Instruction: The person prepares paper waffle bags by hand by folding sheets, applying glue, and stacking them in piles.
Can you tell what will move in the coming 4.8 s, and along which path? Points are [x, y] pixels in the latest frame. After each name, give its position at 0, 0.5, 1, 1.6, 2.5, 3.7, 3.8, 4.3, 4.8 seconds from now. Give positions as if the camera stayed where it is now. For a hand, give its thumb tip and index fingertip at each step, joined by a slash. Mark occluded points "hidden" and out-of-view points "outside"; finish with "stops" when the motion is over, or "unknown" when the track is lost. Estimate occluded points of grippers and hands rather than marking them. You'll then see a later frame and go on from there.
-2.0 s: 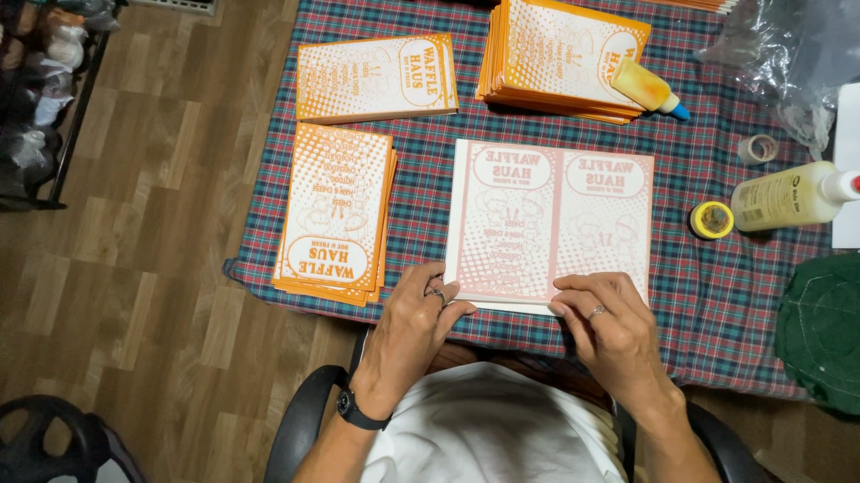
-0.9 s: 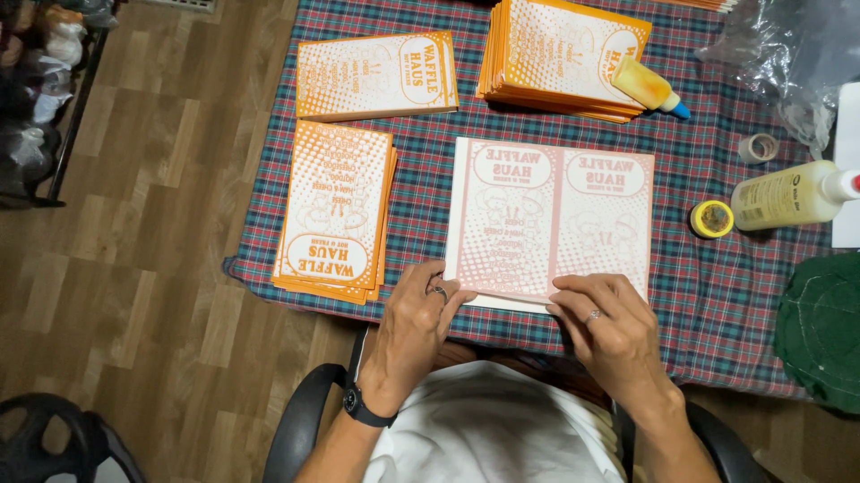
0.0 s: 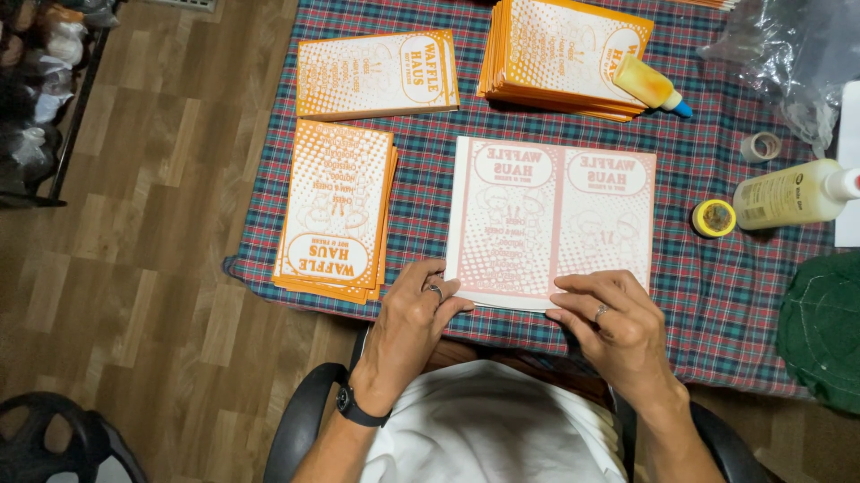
left hand: [467, 302]/[454, 284] [467, 300]/[452, 284] [466, 301]/[453, 285] [462, 298]/[450, 288] [466, 301]/[455, 284] [465, 293]/[456, 281] [464, 292]/[455, 280] [463, 289]/[453, 289] [467, 280]/[452, 290]
right hand: [547, 309]/[555, 299] [547, 313]/[554, 296] [547, 315]/[554, 295] [548, 316]/[553, 295] [550, 299]/[550, 299] [552, 296]/[551, 297] stops

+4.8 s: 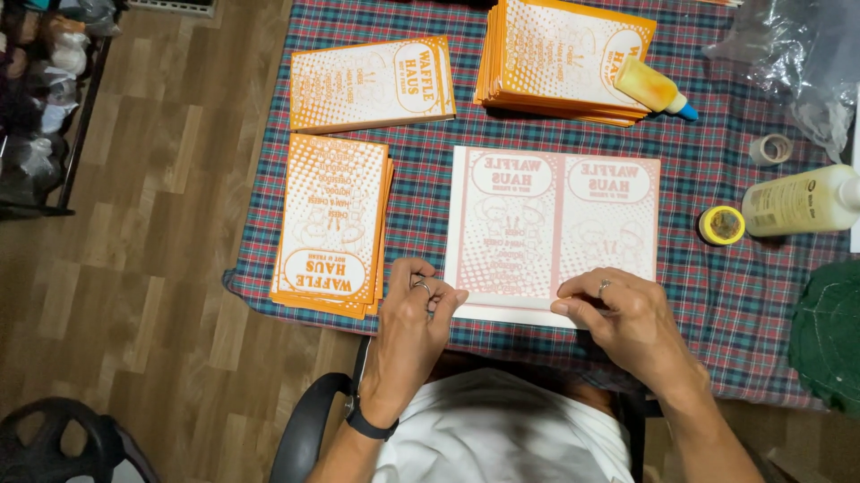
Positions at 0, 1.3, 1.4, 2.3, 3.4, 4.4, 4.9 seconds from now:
small round yellow container: [722, 225] [722, 225] [722, 225] [722, 225] [722, 225] [617, 306] [652, 313]
left hand: [463, 291]/[449, 299] [461, 294]/[447, 299] [457, 291]/[443, 299] [527, 357]/[531, 303] [542, 370]/[568, 292] [537, 374]/[560, 294] [537, 379]/[559, 296]
right hand: [556, 302]/[559, 296] [556, 307]/[564, 303] [557, 307]/[563, 303] [595, 309]/[599, 305] [630, 307]/[638, 299] [604, 324]/[610, 303] [633, 333]/[637, 310]

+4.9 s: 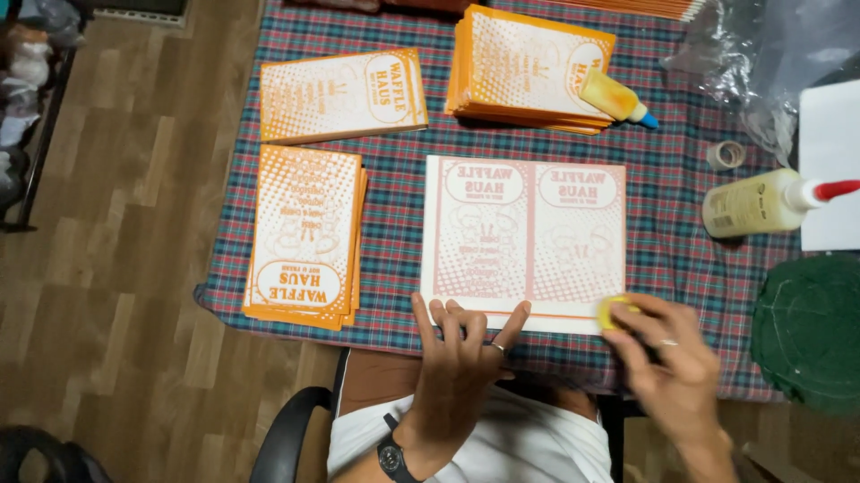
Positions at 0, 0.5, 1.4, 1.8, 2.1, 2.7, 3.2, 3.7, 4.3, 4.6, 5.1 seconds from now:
pink-and-white printed waffle bag sheet: [525, 236] [527, 235] [520, 241] [520, 239] [519, 240] [524, 243] [526, 243] [525, 260] [504, 243] [513, 235] [517, 230]
small round yellow container: [617, 314] [569, 315] [476, 305] [418, 302] [469, 313] [388, 281] stops
left hand: [513, 384]/[528, 300] [512, 369]/[478, 312] [501, 358]/[487, 310] [432, 316]/[423, 302] [471, 346]/[474, 323] [424, 315]/[430, 323] [430, 310]/[417, 337] [442, 313]/[470, 293] [505, 328]/[492, 352] [514, 329]/[506, 346] [552, 324]/[551, 322]
right hand: [600, 334]/[603, 311] [558, 333]/[555, 310] [514, 332]/[508, 317] [509, 330]/[508, 322] [509, 330]/[506, 322] [510, 335]/[509, 322] [488, 322]/[499, 312] [518, 337]/[508, 325] [578, 332]/[577, 314] [583, 338]/[586, 325] [583, 333]/[585, 324]

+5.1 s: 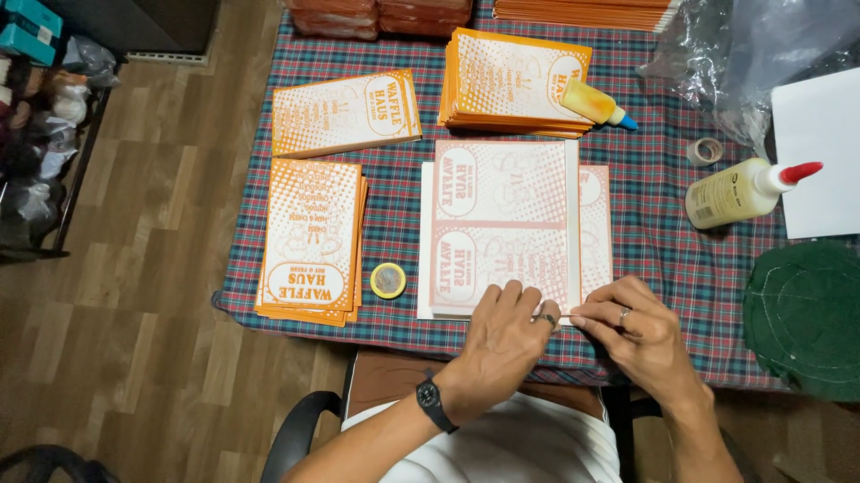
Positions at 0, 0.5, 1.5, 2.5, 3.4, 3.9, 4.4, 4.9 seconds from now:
small round yellow container: [387, 280] [387, 280] [387, 280] [387, 280] [387, 280] [387, 280] [396, 276] [482, 307]
left hand: [543, 315]/[542, 314] [555, 302]/[548, 310] [552, 304]/[545, 307] [478, 300]/[466, 305] [448, 294]/[439, 306] [414, 308]/[440, 297] [404, 281]/[391, 259] [487, 317]/[481, 300]
right hand: [573, 323]/[574, 314] [590, 314]/[590, 308] [587, 307]/[592, 308] [560, 339]/[550, 316] [536, 332]/[528, 311] stops

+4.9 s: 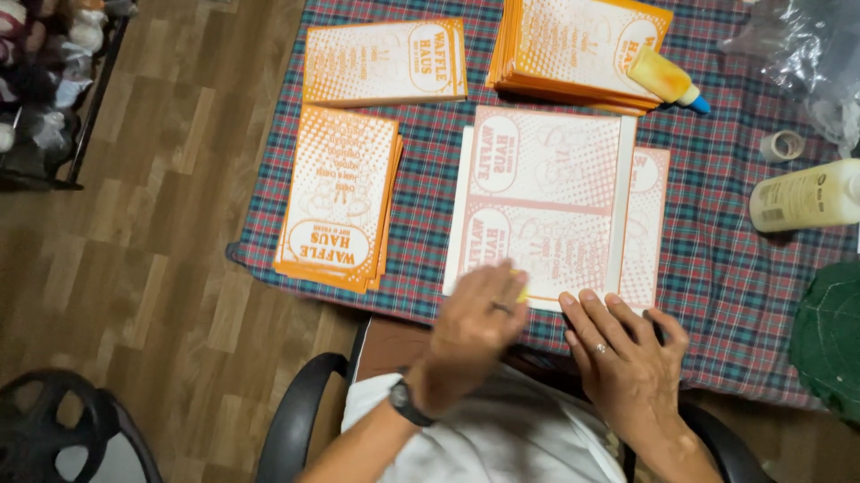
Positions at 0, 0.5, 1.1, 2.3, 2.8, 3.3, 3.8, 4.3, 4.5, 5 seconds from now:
pink-and-white printed waffle bag sheet: [547, 204] [547, 205] [545, 200] [557, 205] [562, 203] [547, 226] [543, 231] [541, 238] [532, 253] [524, 262]
small round yellow container: [515, 288] [538, 292] [499, 284] [545, 296] [647, 308] [682, 315] [631, 235] [712, 197] stops
left hand: [525, 300]/[521, 282] [544, 299]/[538, 286] [518, 302]/[513, 301] [550, 326]/[531, 286] [520, 313]/[513, 287] [517, 315]/[490, 286] [583, 348]/[582, 328] [549, 347]/[571, 349] [563, 357]/[586, 349] [561, 375]/[575, 370]
right hand: [571, 324]/[565, 300] [572, 330]/[565, 302] [573, 336]/[617, 288] [552, 334]/[558, 300] [632, 323]/[655, 321] [661, 312]/[683, 303] [612, 234]/[631, 230] [686, 255]/[696, 238] [636, 326]/[627, 326] [619, 337]/[608, 326]

